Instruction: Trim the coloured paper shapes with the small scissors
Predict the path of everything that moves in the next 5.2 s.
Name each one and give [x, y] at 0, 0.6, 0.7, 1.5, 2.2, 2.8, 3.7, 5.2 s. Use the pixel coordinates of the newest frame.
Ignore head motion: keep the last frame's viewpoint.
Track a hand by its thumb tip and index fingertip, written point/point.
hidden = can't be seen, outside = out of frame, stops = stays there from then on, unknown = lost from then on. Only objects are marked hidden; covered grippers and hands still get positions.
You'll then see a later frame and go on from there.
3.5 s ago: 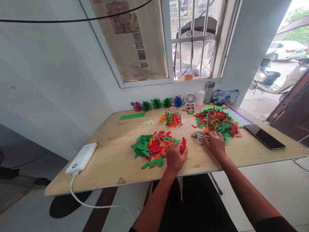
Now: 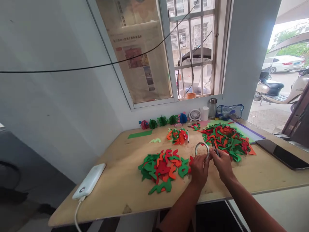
coil of silver wire: [202, 152] [198, 151] [198, 151] [206, 152] [199, 151] [207, 154] [210, 156] [210, 157]
small blue-handled scissors: [216, 150] [217, 154] [218, 154] [221, 151] [222, 150] [218, 155] [219, 156] [218, 158]
left hand: [208, 160]/[210, 159] [203, 158]/[203, 149] [203, 158]/[205, 150] [207, 158]/[210, 156] [203, 155]/[206, 155] [208, 158]/[212, 163] [208, 159]/[211, 165] [210, 161]/[212, 166]
right hand: [210, 149]/[212, 159] [211, 153]/[209, 151] unknown

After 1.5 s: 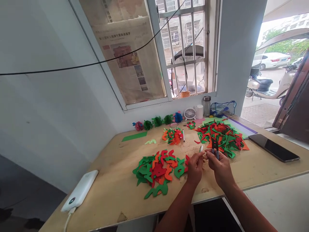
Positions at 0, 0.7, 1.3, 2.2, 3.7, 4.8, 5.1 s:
coil of silver wire: [201, 151] [195, 149] [203, 152] [205, 155] stops
small blue-handled scissors: [215, 149] [217, 147] [213, 153] [214, 154] [213, 155] stops
left hand: [202, 157]/[206, 154] [198, 154]/[202, 154] [203, 157]/[207, 161] [203, 157]/[206, 163] [205, 159]/[207, 165] stops
right hand: [208, 152]/[206, 154] [216, 150]/[211, 150] [214, 153]/[209, 160] [215, 154]/[211, 162] [214, 157]/[213, 166] [213, 158]/[211, 163] [213, 158]/[211, 163]

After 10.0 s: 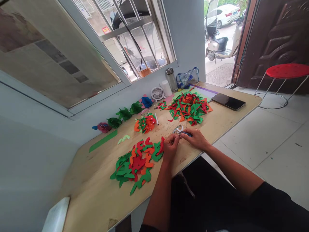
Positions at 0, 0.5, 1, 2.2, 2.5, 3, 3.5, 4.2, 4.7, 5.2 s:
coil of silver wire: [178, 130] [178, 130] [175, 129] [177, 130] [176, 131] [174, 129] [173, 126] stops
right hand: [181, 135]/[182, 138] [181, 135]/[182, 136] [181, 135]/[183, 137] [181, 134]/[184, 138] [182, 132]/[185, 135] [185, 129]/[186, 131] [185, 129]/[186, 131] [180, 139]/[183, 138] stops

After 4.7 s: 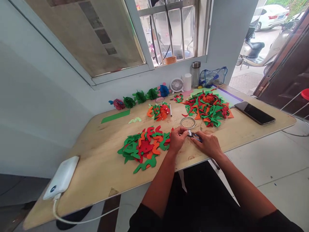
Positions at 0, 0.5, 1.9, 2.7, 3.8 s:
small blue-handled scissors: [195, 136] [195, 136] [196, 135] [196, 135] [198, 129]
left hand: [187, 131]/[188, 132] [186, 128]/[185, 126] [189, 136]/[192, 123] [188, 134]/[190, 122] [187, 132]/[182, 119]
right hand: [192, 139]/[195, 138] [192, 139]/[195, 138] [194, 137]/[197, 137] [194, 137]/[198, 138] [197, 131]/[200, 130]

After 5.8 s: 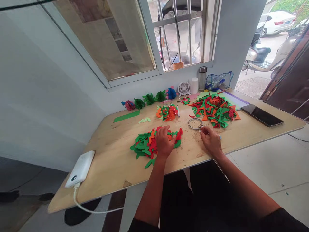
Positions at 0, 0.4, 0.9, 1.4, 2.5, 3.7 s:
red curved paper shape: [179, 135] [179, 135] [185, 128] [188, 129] [179, 127] [179, 125]
left hand: [174, 136]/[171, 128] [176, 137]/[176, 137] [180, 131]/[181, 131] [187, 134]/[187, 129] [176, 119]/[178, 117] [178, 121]/[180, 120]
right hand: [202, 133]/[200, 130] [202, 133]/[200, 131] [197, 121]/[195, 120] [189, 120]/[191, 116] [180, 120]/[181, 114] [180, 120]/[182, 116]

